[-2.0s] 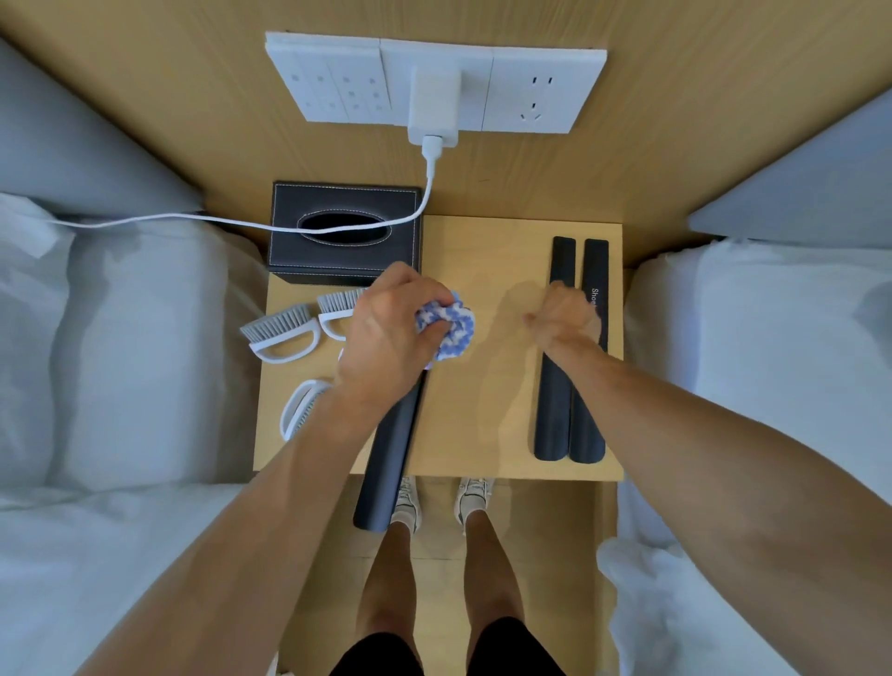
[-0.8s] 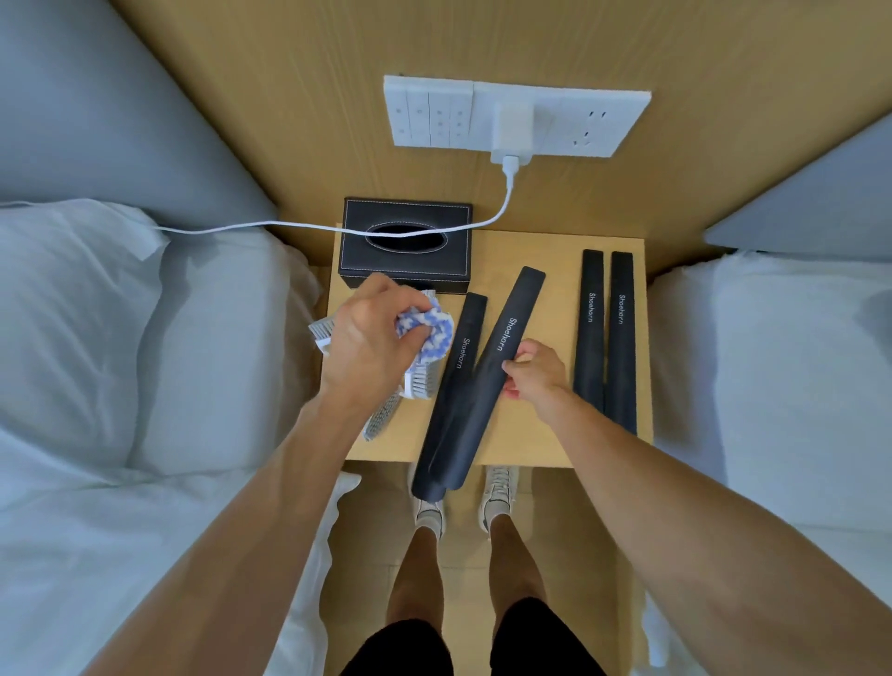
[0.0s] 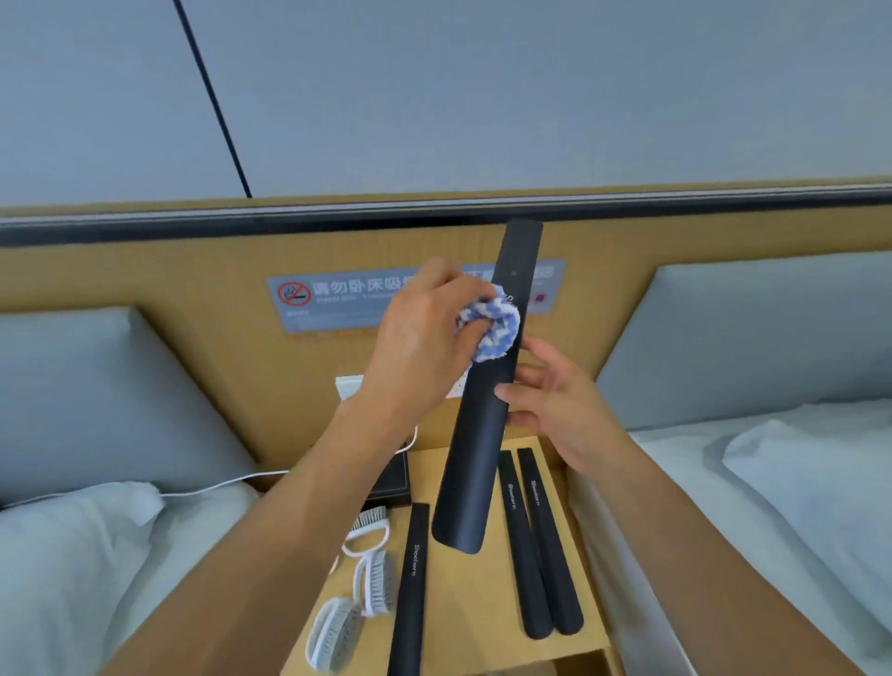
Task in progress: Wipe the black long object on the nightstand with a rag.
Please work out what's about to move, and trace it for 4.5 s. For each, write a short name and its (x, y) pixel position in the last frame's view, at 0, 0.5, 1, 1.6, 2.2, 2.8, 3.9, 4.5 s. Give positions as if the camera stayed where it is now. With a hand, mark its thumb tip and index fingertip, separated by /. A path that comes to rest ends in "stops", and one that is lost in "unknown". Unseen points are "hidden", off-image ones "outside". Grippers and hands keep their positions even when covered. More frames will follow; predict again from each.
blue and white striped rag: (493, 326) (470, 292) (441, 61) (484, 208) (469, 290) (397, 341) (418, 291) (407, 295)
long black shoehorn: (488, 387) (467, 345) (456, 292) (477, 277) (494, 239) (501, 218) (420, 324) (454, 349)
left hand: (473, 316)/(488, 297) (457, 302)/(467, 281) (410, 51)/(423, 35) (475, 207)/(486, 194) (459, 296)/(471, 285) (379, 376)/(401, 355) (415, 295)/(429, 271) (408, 294)/(413, 266)
right hand: (495, 392)/(493, 339) (474, 357)/(458, 292) (464, 329)/(437, 256) (481, 289)/(462, 207) (518, 186)/(499, 179) (542, 170)/(527, 163) (445, 274)/(415, 280) (434, 313)/(423, 296)

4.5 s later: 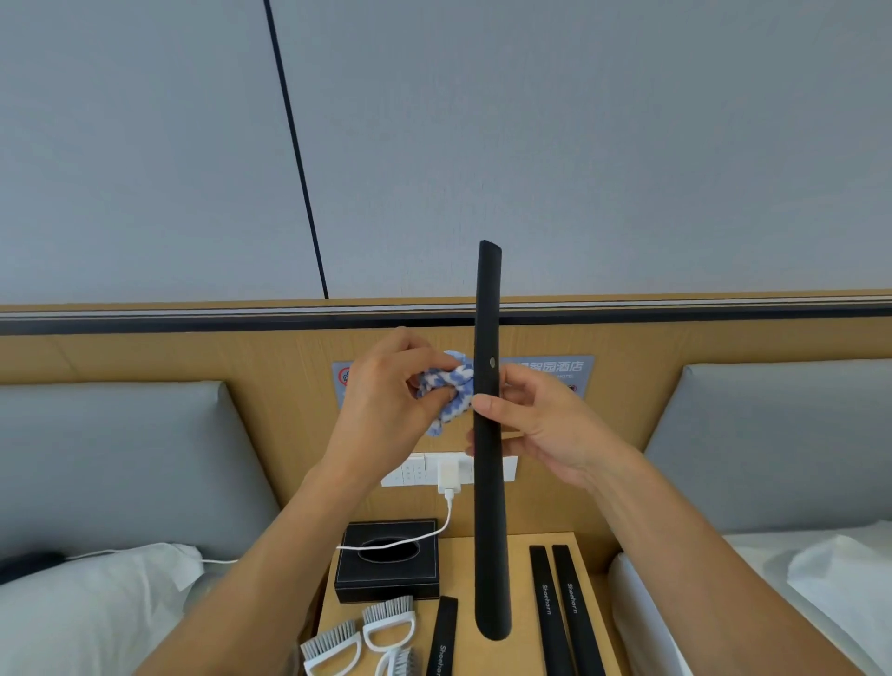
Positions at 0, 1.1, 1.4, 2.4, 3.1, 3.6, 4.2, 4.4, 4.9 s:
blue and white striped rag: (450, 386) (478, 319) (465, 247) (507, 401) (482, 486) (496, 421) (507, 418) (510, 431) (482, 514)
long black shoehorn: (488, 435) (479, 443) (470, 426) (497, 402) (529, 353) (491, 444) (502, 485) (508, 496) (546, 547)
left hand: (452, 386)/(456, 363) (461, 315)/(475, 297) (451, 241)/(470, 225) (499, 401)/(505, 391) (479, 516)/(494, 502) (480, 422)/(492, 412) (492, 416)/(510, 406) (490, 431)/(511, 417) (476, 509)/(485, 497)
right hand: (473, 403)/(463, 387) (488, 419)/(473, 375) (479, 404)/(466, 356) (506, 319)/(490, 323) (557, 286)/(549, 281) (508, 352)/(491, 357) (521, 424)/(503, 397) (528, 439)/(514, 412) (529, 518)/(549, 507)

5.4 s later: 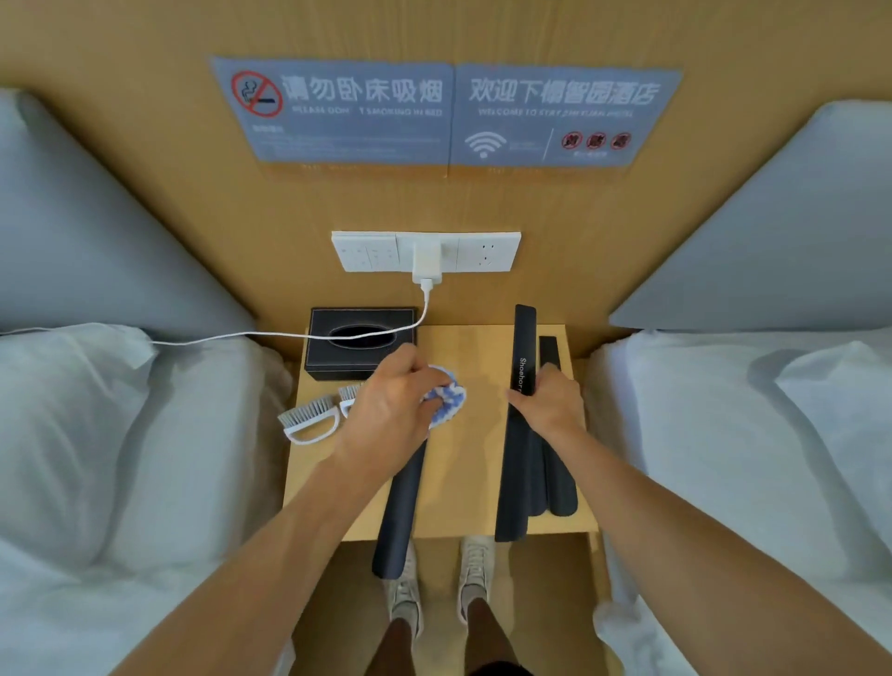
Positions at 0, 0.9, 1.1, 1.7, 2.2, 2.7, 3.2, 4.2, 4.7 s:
blue and white striped rag: (446, 399) (416, 411) (401, 419) (359, 443) (438, 371) (651, 138) hidden outside (286, 44)
long black shoehorn: (519, 422) (486, 414) (499, 410) stops
long black shoehorn: (404, 484) (404, 484) (404, 484) (411, 470) (534, 390) (609, 236) (541, 85) outside outside
left hand: (430, 401)/(444, 386) (400, 414)/(412, 403) (389, 429)/(394, 412) (354, 444)/(353, 428) (426, 372)/(440, 354) (619, 134)/(688, 76) unknown
right hand: (505, 389)/(531, 386) (484, 399)/(513, 380) (451, 419)/(468, 411) (421, 469)/(422, 462) (536, 411)/(533, 396) (611, 273)/(611, 216) (531, 164)/(524, 49) outside outside

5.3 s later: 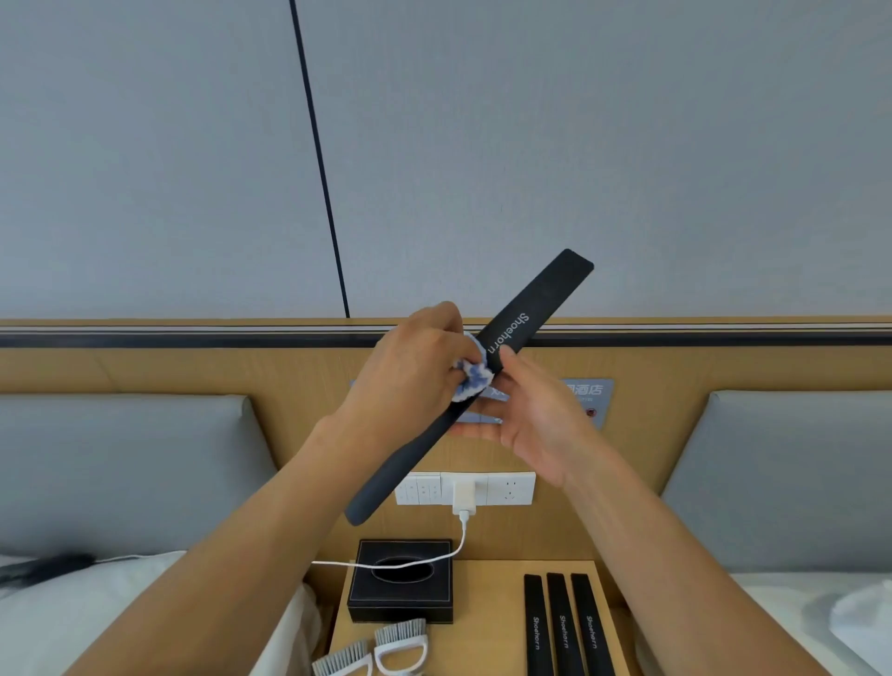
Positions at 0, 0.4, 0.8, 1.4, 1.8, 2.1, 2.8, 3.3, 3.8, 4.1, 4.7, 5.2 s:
blue and white striped rag: (471, 374) (471, 370) (447, 372) (488, 350) (470, 225) (496, 270) (514, 399) (459, 472) (499, 477) (517, 519) (485, 613) (437, 653)
long black shoehorn: (470, 387) (459, 417) (475, 409) (476, 419) (467, 411) (479, 375) (512, 380) (547, 370) (521, 428) (535, 485) (550, 595) (516, 654)
left hand: (474, 368)/(477, 365) (460, 368)/(482, 356) (450, 360)/(459, 351) (467, 344)/(493, 328) (447, 212)/(474, 195) (482, 261)/(501, 246) (506, 400)/(518, 400) (451, 513)/(470, 508) (492, 477)/(511, 469) (503, 511)/(531, 508) (478, 613)/(493, 597) (433, 652)/(439, 632)
right hand: (494, 352)/(460, 355) (486, 391)/(475, 354) (492, 396)/(482, 367) (480, 400)/(464, 376) (472, 401)/(456, 368) (487, 360)/(477, 326) (536, 321)/(519, 326) (582, 317)/(571, 314) (543, 374)/(529, 375) (549, 458)/(533, 446) (551, 577)/(549, 566) (501, 624)/(525, 631)

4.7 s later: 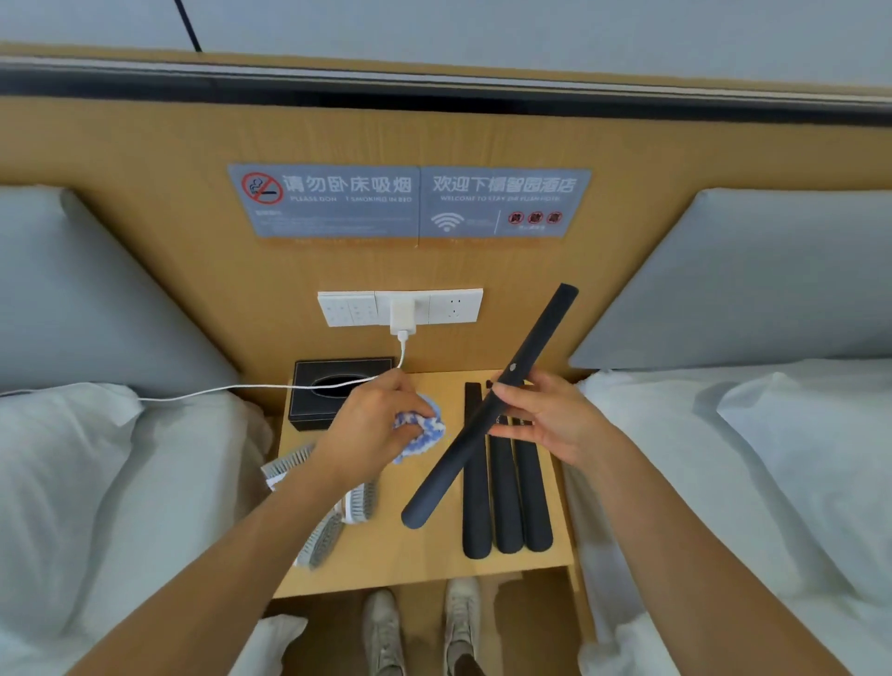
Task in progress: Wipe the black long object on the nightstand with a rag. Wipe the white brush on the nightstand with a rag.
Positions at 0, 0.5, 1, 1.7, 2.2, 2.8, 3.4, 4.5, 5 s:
blue and white striped rag: (422, 428) (376, 458) (358, 477) (324, 464) (302, 486) (308, 464) (431, 360) (438, 360) (413, 360)
long black shoehorn: (491, 408) (455, 450) (449, 465) stops
white scrub brush: (357, 502) (357, 502) (357, 502) (357, 502) (332, 484) (358, 467) (423, 411) (476, 338) (449, 312)
left hand: (416, 429)/(431, 414) (373, 458)/(378, 442) (351, 480)/(355, 463) (320, 462)/(322, 447) (298, 481)/(299, 469) (304, 457)/(304, 442) (427, 356)/(445, 328) (429, 363)/(461, 338) (436, 372)/(428, 319)
right hand: (492, 392)/(491, 381) (441, 427)/(463, 430) (430, 444)/(455, 438) (396, 465)/(398, 462) (336, 493)/(371, 475) (387, 479)/(392, 459) (457, 389)/(441, 358) (484, 320)/(472, 265) (457, 314)/(456, 265)

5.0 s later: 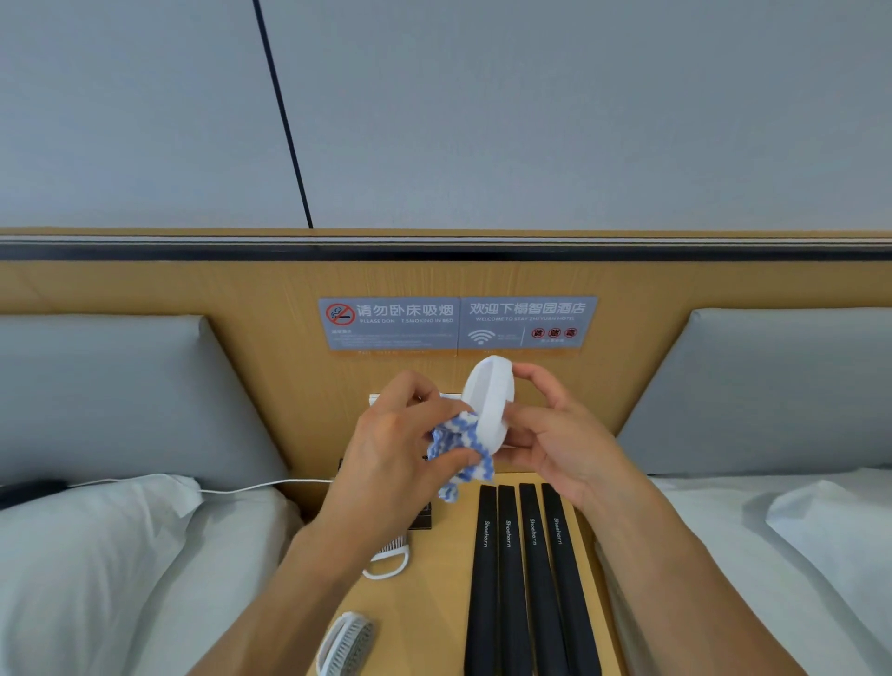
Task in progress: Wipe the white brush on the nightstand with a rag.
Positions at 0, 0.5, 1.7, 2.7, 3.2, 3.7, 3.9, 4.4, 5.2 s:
blue and white striped rag: (459, 446) (436, 438) (442, 409) (433, 439) (438, 441) (432, 448) (434, 452) (428, 453) (416, 437)
white scrub brush: (489, 403) (485, 407) (464, 403) (470, 395) (456, 392) (464, 403) (465, 405) (454, 401) (449, 426)
left hand: (477, 456)/(470, 413) (443, 423)/(454, 397) (427, 413)/(447, 380) (454, 421)/(473, 397) (474, 443)/(457, 386) (463, 451)/(462, 404) (467, 449)/(459, 409) (445, 414)/(440, 404) (436, 364)/(420, 382)
right hand: (492, 411)/(490, 372) (490, 415)/(489, 364) (481, 417)/(461, 374) (479, 431)/(472, 345) (466, 422)/(457, 368) (475, 412)/(469, 374) (472, 419)/(467, 378) (468, 417)/(465, 355) (462, 434)/(455, 366)

